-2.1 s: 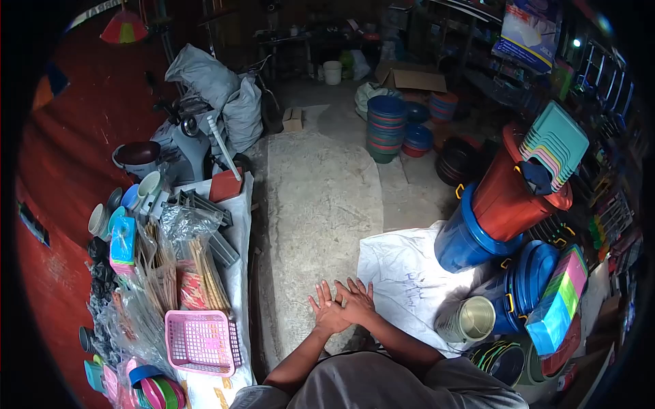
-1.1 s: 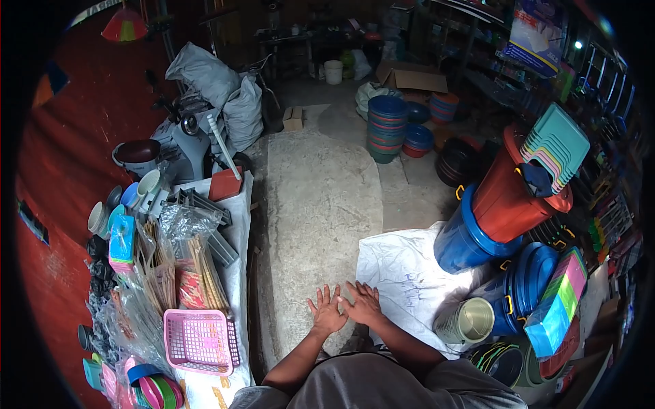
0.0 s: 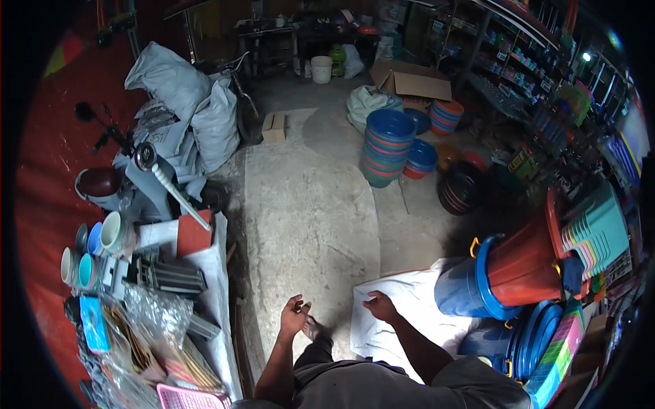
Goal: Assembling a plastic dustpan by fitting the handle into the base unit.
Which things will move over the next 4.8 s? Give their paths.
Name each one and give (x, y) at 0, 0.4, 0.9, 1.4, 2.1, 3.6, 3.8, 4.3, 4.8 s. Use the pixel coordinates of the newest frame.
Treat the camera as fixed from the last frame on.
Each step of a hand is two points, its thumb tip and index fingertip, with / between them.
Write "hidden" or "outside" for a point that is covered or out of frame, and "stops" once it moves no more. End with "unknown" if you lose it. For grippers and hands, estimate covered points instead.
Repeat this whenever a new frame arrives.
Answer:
left hand: (308, 304)/(301, 297) (292, 204)/(281, 193) (295, 148)/(286, 145) (301, 93)/(301, 95) (313, 59)/(311, 59) (371, 45)/(373, 47) (377, 45)/(379, 47) (402, 53)/(405, 56) (410, 60)/(413, 65)
right hand: (361, 304)/(370, 296) (339, 210)/(353, 201) (330, 143)/(338, 144) (324, 93)/(328, 94) (329, 57)/(330, 60) (379, 50)/(382, 54) (384, 47)/(387, 51) (399, 55)/(400, 59) (401, 58)/(399, 61)

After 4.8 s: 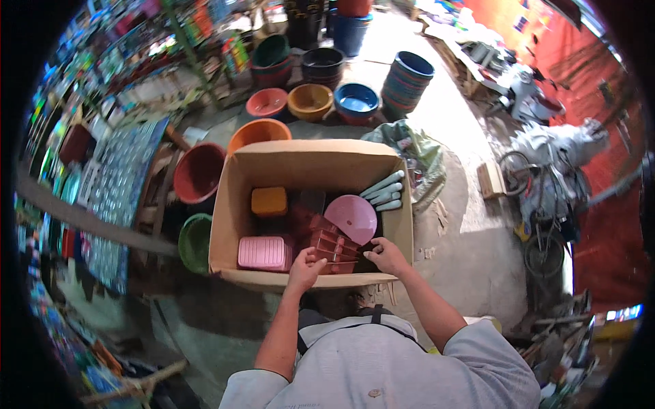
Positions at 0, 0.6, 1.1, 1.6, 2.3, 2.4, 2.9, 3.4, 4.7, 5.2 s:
red plastic dustpan base: (304, 220) (304, 220) (304, 220) (304, 220) (304, 219) (310, 212) (329, 200) (346, 216) (306, 208) (311, 217)
pale blue dustpan handle: (389, 206) (389, 206) (389, 206) (389, 206) (389, 206) (389, 206) (389, 206) (389, 206) (398, 206) (400, 228)
left hand: (325, 260)/(313, 250) (322, 242)/(312, 234) (318, 237)/(308, 230) (316, 236)/(305, 228) (331, 241)/(321, 223) (334, 244)/(325, 226) (345, 251)/(337, 234) (340, 221)/(317, 220) (273, 204)/(276, 200) (284, 202)/(284, 200)
right hand: (366, 255)/(373, 242) (356, 234)/(362, 227) (323, 219)/(328, 212) (310, 215)/(316, 214) (315, 221)/(317, 224) (323, 216)/(323, 218) (349, 193)/(346, 193) (348, 238)/(345, 229) (507, 209)/(504, 192) (502, 236)/(499, 219)

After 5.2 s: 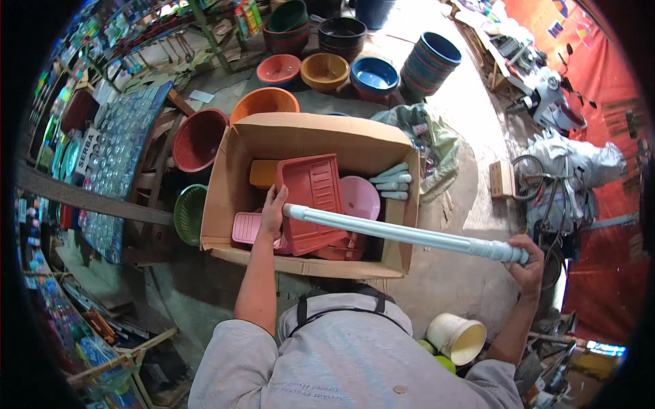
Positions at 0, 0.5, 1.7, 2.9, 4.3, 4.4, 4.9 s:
red plastic dustpan base: (311, 202) (350, 227) (372, 223) (395, 260) (430, 272) (443, 279) (499, 277)
pale blue dustpan handle: (404, 233) (448, 228) (496, 204) (503, 167) (485, 255) (500, 263) (549, 246)
left hand: (282, 187)/(284, 183) (326, 204)/(325, 202) (341, 195)/(350, 193) (371, 209)/(384, 217) (412, 254)/(414, 262) (432, 261)/(432, 268) (494, 260)/(487, 268)
right hand: (510, 264)/(511, 246) (539, 250)/(545, 224) (576, 197)/(570, 165) (424, 194)/(432, 195) (435, 270)/(443, 265) (456, 275)/(463, 271) (523, 269)/(526, 266)

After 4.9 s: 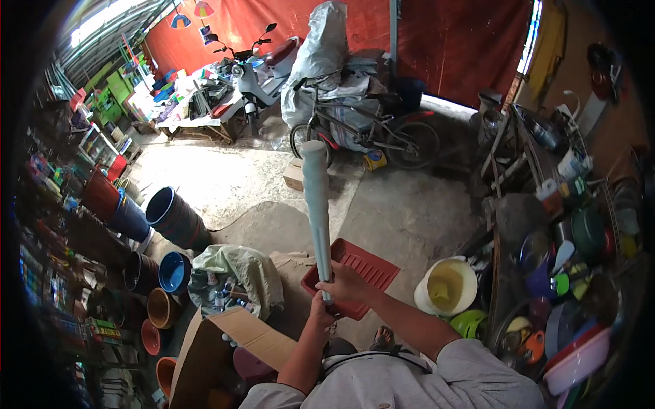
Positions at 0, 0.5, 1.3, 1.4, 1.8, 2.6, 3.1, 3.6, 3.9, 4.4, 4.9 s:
red plastic dustpan base: (353, 276) (318, 198) (243, 125) (242, 125) (236, 114) (220, 97) (221, 104) (217, 108) stops
pale blue dustpan handle: (319, 217) (280, 150) (220, 109) (219, 109) (221, 98) (215, 85) (221, 90) (217, 100) (216, 100) (216, 109) (213, 110)
left hand: (323, 287)/(336, 289) (291, 210)/(306, 212) (232, 140)/(236, 140) (230, 138)/(234, 137) (223, 122)/(228, 122) (210, 104)/(215, 107) (217, 108)/(218, 113) (215, 116)/(215, 120) (214, 116)/(211, 117) (215, 117)/(213, 119) (215, 121)/(213, 123)
right hand: (319, 286)/(324, 272) (286, 194)/(289, 186) (223, 123)/(225, 120) (222, 122)/(224, 119) (216, 110)/(217, 108) (208, 94)/(209, 93) (211, 100)/(213, 99) (209, 107)/(210, 106) (209, 107)/(210, 107) stops

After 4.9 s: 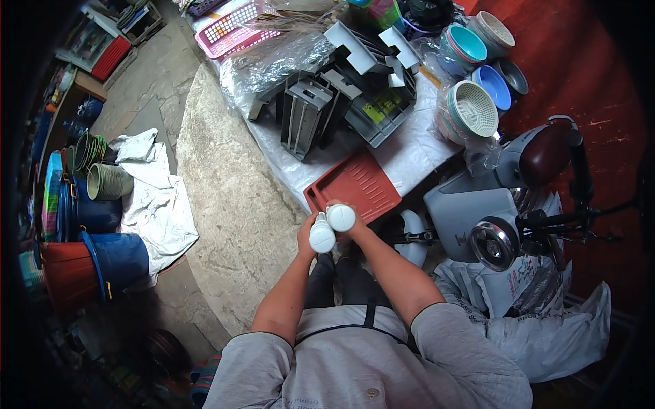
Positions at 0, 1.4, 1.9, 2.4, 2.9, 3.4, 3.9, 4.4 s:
red plastic dustpan base: (356, 189) (371, 198) (371, 198) hidden hidden hidden hidden hidden
pale blue dustpan handle: (338, 216) (294, 183) hidden hidden hidden hidden hidden hidden
left hand: (325, 228)/(319, 217) (359, 269)/(357, 255) (378, 360)/(383, 348) outside outside outside outside outside
right hand: (327, 219)/(327, 208) (393, 278)/(402, 274) (373, 396)/(372, 396) outside outside outside outside outside

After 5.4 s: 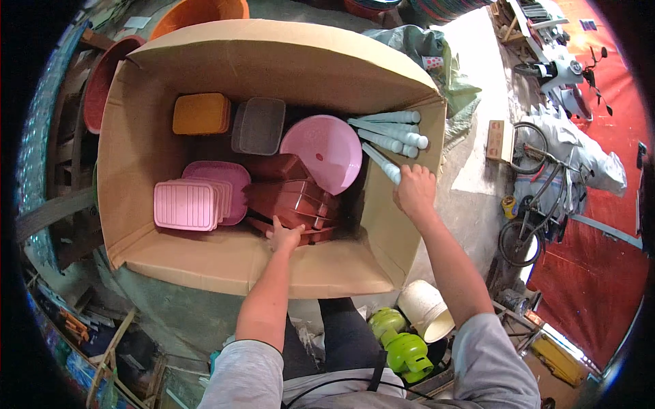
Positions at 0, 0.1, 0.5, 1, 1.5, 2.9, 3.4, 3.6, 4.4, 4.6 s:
red plastic dustpan base: (276, 169) (276, 169) (271, 169) (244, 159) (303, 228) (320, 263) (349, 268) (353, 271) (387, 309) (382, 295)
pale blue dustpan handle: (384, 164) (396, 174) (433, 201) (456, 205) (525, 209) (590, 218) hidden hidden hidden hidden
left hand: (300, 228)/(272, 218) (295, 212)/(272, 197) (303, 178)/(300, 162) (281, 166)/(281, 162) (278, 261)/(284, 256) (266, 275)/(207, 221) (263, 228)/(285, 187) (270, 230)/(292, 191) (291, 288)/(300, 217) (325, 276)/(309, 216)
right hand: (402, 184)/(405, 176) (419, 198)/(427, 185) (509, 228)/(515, 208) (576, 233)/(569, 206) (641, 227)/(637, 192) unknown

